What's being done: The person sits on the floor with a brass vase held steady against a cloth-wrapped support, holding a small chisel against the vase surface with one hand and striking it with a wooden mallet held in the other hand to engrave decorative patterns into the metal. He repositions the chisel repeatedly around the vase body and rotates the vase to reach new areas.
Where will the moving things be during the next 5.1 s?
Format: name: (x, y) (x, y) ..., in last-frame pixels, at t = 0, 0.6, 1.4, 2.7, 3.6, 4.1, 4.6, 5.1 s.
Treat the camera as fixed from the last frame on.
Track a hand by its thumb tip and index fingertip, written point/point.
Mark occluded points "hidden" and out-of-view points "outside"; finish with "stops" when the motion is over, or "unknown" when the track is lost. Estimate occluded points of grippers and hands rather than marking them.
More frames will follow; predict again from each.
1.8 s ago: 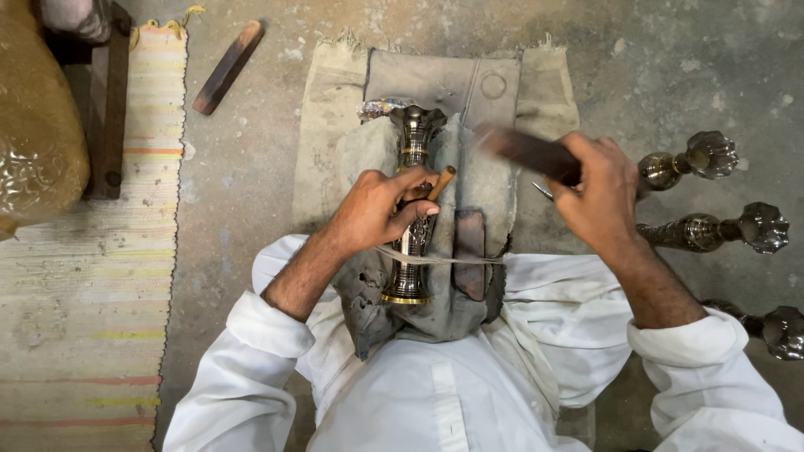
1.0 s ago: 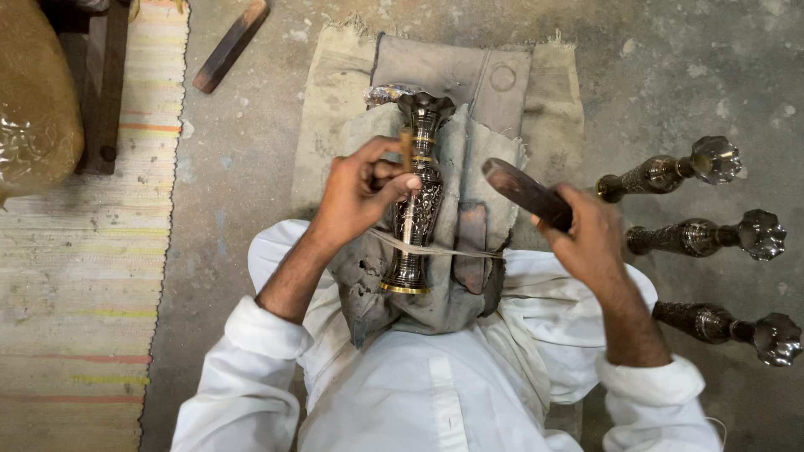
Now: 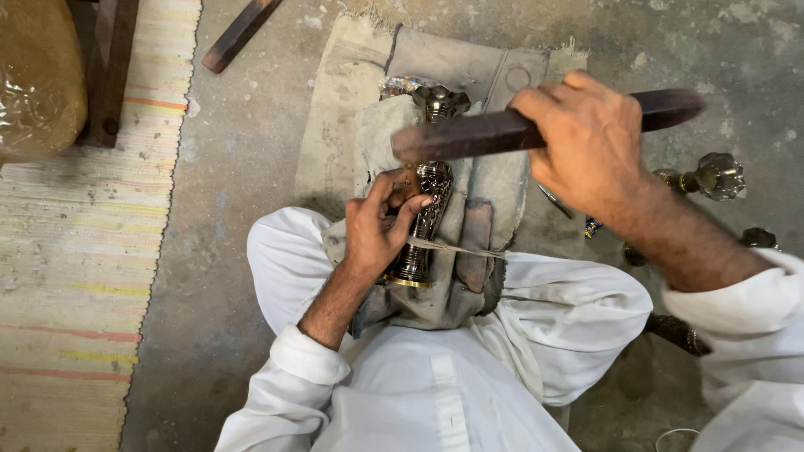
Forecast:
dark wooden mallet stick: (546, 127) (536, 111) (572, 119) (535, 169) (586, 113) (610, 118) (562, 158) (588, 136)
left hand: (425, 197)/(409, 170) (431, 198)/(413, 171) (433, 200)/(418, 170) (418, 181)/(402, 158) (429, 189)/(404, 184) (421, 182)/(402, 168) (431, 188)/(414, 159) (425, 183)/(411, 163)
right hand: (541, 135)/(529, 110) (543, 131)/(533, 106) (558, 134)/(546, 111) (529, 197)/(546, 181) (545, 134)/(521, 105) (566, 137)/(546, 109) (558, 176)/(554, 148) (571, 145)/(559, 123)

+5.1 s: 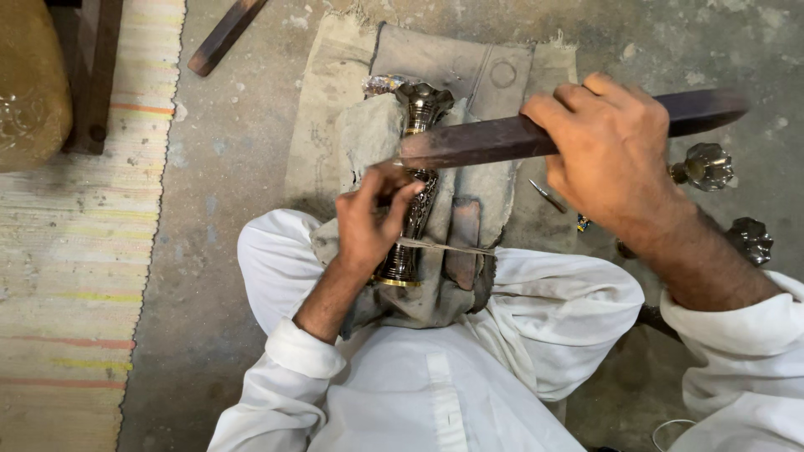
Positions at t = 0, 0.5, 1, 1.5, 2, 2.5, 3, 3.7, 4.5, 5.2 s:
dark wooden mallet stick: (572, 129) (532, 171) (550, 144) (540, 156) (559, 129) (550, 161) (561, 161) (540, 186) (568, 166) (548, 194)
small orange-handled chisel: (401, 177) (395, 175) (426, 193) (428, 191) (430, 192) (427, 195) (425, 188) (441, 201) stops
left hand: (413, 181)/(398, 162) (409, 192)/(400, 163) (429, 209)/(424, 176) (429, 208)/(422, 174) (431, 210)/(426, 177) (431, 207)/(425, 179) (430, 206)/(429, 172) (438, 218)/(441, 190) stops
right hand: (556, 139)/(542, 117) (514, 202)/(521, 180) (526, 170)/(544, 158) (539, 160)/(541, 147) (543, 165)/(546, 149) (539, 165)/(549, 151) (557, 167)/(556, 153) (532, 194)/(540, 182) (537, 193)/(549, 181) (550, 202)/(558, 185)

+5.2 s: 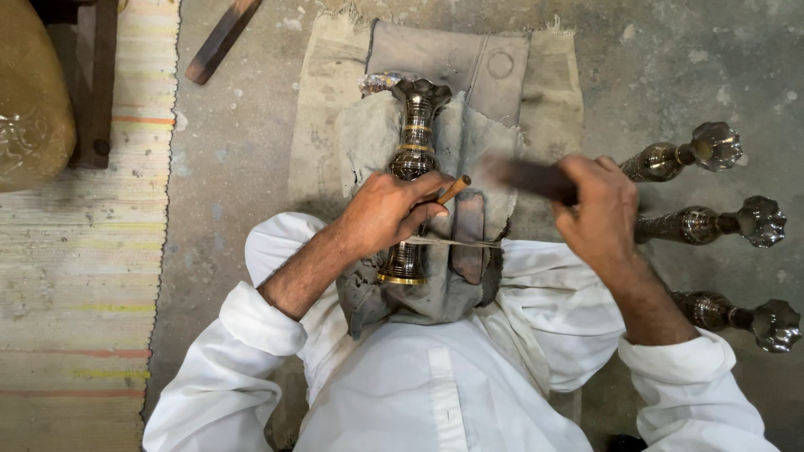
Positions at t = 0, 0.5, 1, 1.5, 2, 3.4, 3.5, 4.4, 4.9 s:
dark wooden mallet stick: (553, 183) (559, 187) (506, 228) (546, 185) (573, 176) (615, 159) (560, 199) (563, 176) (534, 195)
right hand: (554, 191)/(562, 173) (556, 196)/(558, 172) (489, 254)/(493, 245) (548, 196)/(551, 181) (551, 198)/(556, 178) (553, 188)/(573, 181) (557, 200)/(568, 186) (556, 189)/(573, 174) (529, 213)/(543, 197)

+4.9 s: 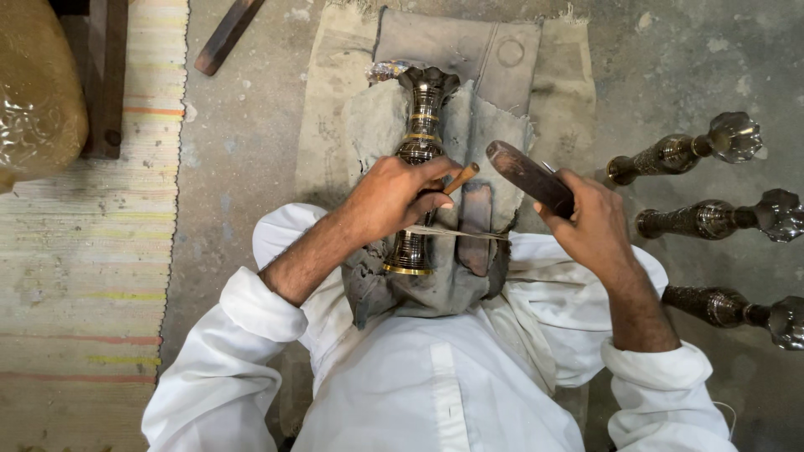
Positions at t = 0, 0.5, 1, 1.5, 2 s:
dark wooden mallet stick: (543, 187) (556, 190) (564, 191) (568, 189) (568, 185)
right hand: (538, 206)/(552, 189) (557, 196)/(562, 178) (563, 190)/(569, 181) stops

